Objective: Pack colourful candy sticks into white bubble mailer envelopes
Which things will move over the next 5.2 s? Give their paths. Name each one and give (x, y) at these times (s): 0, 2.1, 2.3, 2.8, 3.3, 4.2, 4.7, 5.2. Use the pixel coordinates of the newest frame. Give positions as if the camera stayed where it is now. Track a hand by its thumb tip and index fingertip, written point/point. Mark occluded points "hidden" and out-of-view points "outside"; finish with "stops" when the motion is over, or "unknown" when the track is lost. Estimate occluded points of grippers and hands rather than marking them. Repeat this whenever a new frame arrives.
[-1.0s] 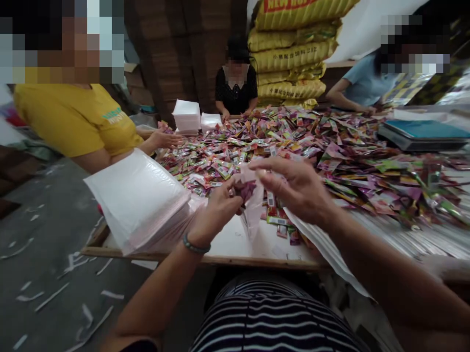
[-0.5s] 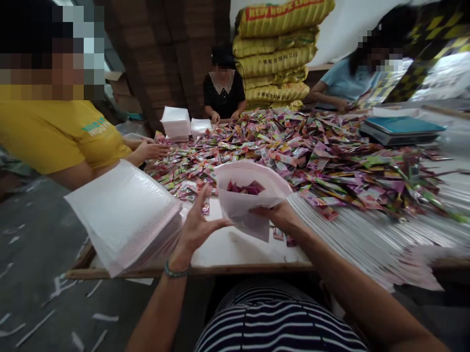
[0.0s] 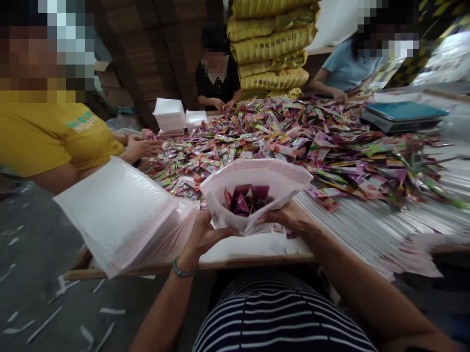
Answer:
white bubble mailer: (253, 198) (250, 246) (251, 244) (256, 250) (254, 238) (256, 251) (257, 249) (257, 255)
left hand: (240, 235)/(233, 221) (228, 208)/(234, 210) (225, 206)/(232, 203) (236, 206)/(241, 208) (229, 204)/(230, 203) (233, 225)/(235, 224) (227, 232)/(236, 222) (222, 243)/(238, 232)
right hand: (254, 223)/(251, 214) (244, 226)/(252, 221) (231, 203)/(228, 204) (235, 200)/(232, 202) (348, 279)/(354, 282) (253, 221)/(251, 213) (276, 222)/(264, 219) (279, 237)/(271, 235)

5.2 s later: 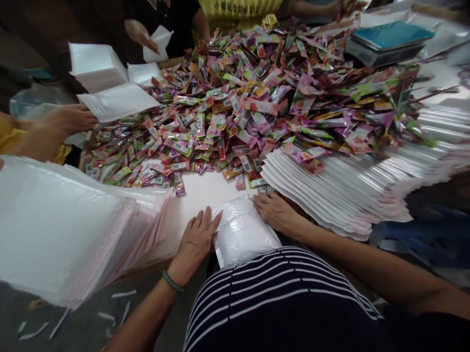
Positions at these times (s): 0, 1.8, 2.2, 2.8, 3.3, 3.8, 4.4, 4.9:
white bubble mailer: (244, 233) outside hidden hidden hidden hidden hidden hidden
bunch of colourful candy sticks: hidden hidden hidden hidden hidden (192, 210) (209, 233) (216, 235)
left hand: (205, 229)/(221, 214) (232, 200)/(224, 195) (243, 215)/(240, 214) (124, 281)/(131, 266) (214, 199)/(204, 190) (196, 213)/(197, 211) (199, 233)/(201, 220) (208, 239)/(215, 233)
right hand: (263, 210)/(255, 209) outside (250, 215)/(247, 220) (218, 192)/(217, 189) (232, 217)/(227, 202) (229, 172)/(227, 169) (225, 186)/(220, 186) (211, 185)/(209, 185)

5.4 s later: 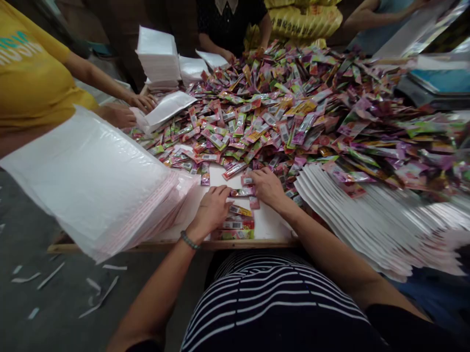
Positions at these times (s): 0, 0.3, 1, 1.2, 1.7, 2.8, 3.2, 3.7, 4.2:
white bubble mailer: (87, 181) (87, 181) (87, 181) (87, 181) (87, 181) (87, 181) (87, 181) (96, 181) (203, 155)
bunch of colourful candy sticks: (236, 223) (233, 224) (233, 224) (233, 224) (238, 219) (222, 219) (229, 213) (230, 224) (262, 204)
left hand: (230, 202)/(234, 193) (228, 191)/(229, 191) (236, 187)/(232, 188) (226, 186)/(227, 187) (226, 215)/(233, 207) (223, 238)/(216, 207) (228, 219)/(227, 196) (116, 222)/(124, 200) (197, 198)/(206, 171)
right hand: (254, 184)/(245, 180) (259, 170)/(259, 172) (261, 187)/(252, 182) (264, 186)/(254, 179) (233, 170)/(232, 174) (227, 229)/(220, 206) (231, 228)/(226, 201) (241, 222)/(225, 210) (254, 209)/(249, 197)

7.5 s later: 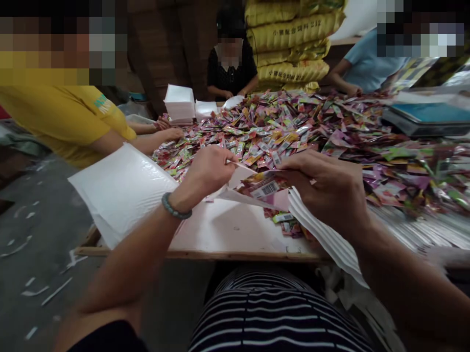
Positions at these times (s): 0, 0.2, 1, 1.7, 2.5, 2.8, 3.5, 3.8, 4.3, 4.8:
white bubble mailer: (242, 188) (243, 187) (223, 243) (233, 251) stops
bunch of colourful candy sticks: hidden hidden hidden hidden (242, 209) (225, 201) (220, 188) (216, 192) (218, 186) (227, 200)
left hand: (233, 165)/(238, 168) (244, 165)/(245, 174) (211, 250)/(223, 242) (240, 207)/(245, 204) (230, 210)/(236, 205) (229, 197)/(228, 192) (227, 183)/(225, 187) (223, 190)/(222, 188) (226, 182)/(222, 183) (240, 193)/(234, 193)
right hand: (285, 171)/(278, 176) (260, 177)/(257, 187) (259, 210)/(256, 203) (270, 212)/(262, 208) (264, 211)/(257, 212) (263, 206)/(256, 199) (250, 200)/(247, 196) (248, 208)/(244, 206) (238, 182)/(236, 179) unknown

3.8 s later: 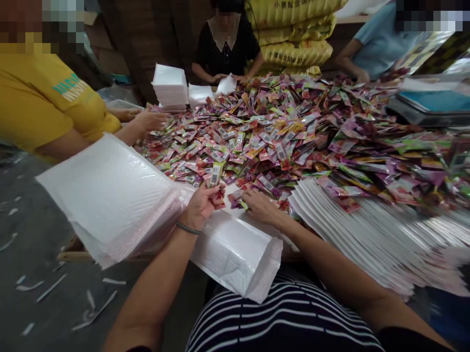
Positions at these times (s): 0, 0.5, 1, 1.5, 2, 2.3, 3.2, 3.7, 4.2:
bunch of colourful candy sticks: (216, 188) (217, 181) (228, 197) (220, 204) (218, 204) (220, 204) (215, 204) (214, 202) (241, 186)
left hand: (224, 186)/(222, 184) (227, 177)/(222, 177) (243, 189)/(234, 189) (232, 199)/(226, 196) (231, 198)/(226, 199) (228, 196)/(224, 195) (228, 198)/(224, 196) (228, 196)/(220, 195) (252, 206)/(242, 175)
right hand: (250, 204)/(245, 202) (239, 176)/(237, 173) unknown

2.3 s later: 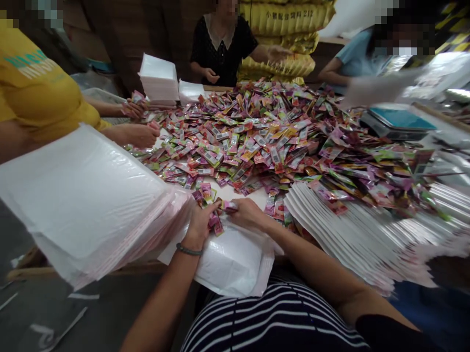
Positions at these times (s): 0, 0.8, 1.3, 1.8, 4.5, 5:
white bubble mailer: (231, 259) (231, 259) (231, 259) (231, 259) (261, 216) (269, 202)
bunch of colourful candy sticks: (213, 209) (209, 209) (208, 207) (237, 190) hidden (264, 201)
left hand: (224, 201)/(218, 199) (223, 203)/(218, 201) (222, 200)/(214, 200) (248, 210)/(237, 179) (251, 200)/(236, 177) (249, 225)/(246, 173)
right hand: (231, 207)/(231, 206) (233, 178)/(234, 176) (231, 204)/(231, 201) (236, 190)/(229, 188) (250, 197)/(262, 196) (282, 217)/(268, 210)

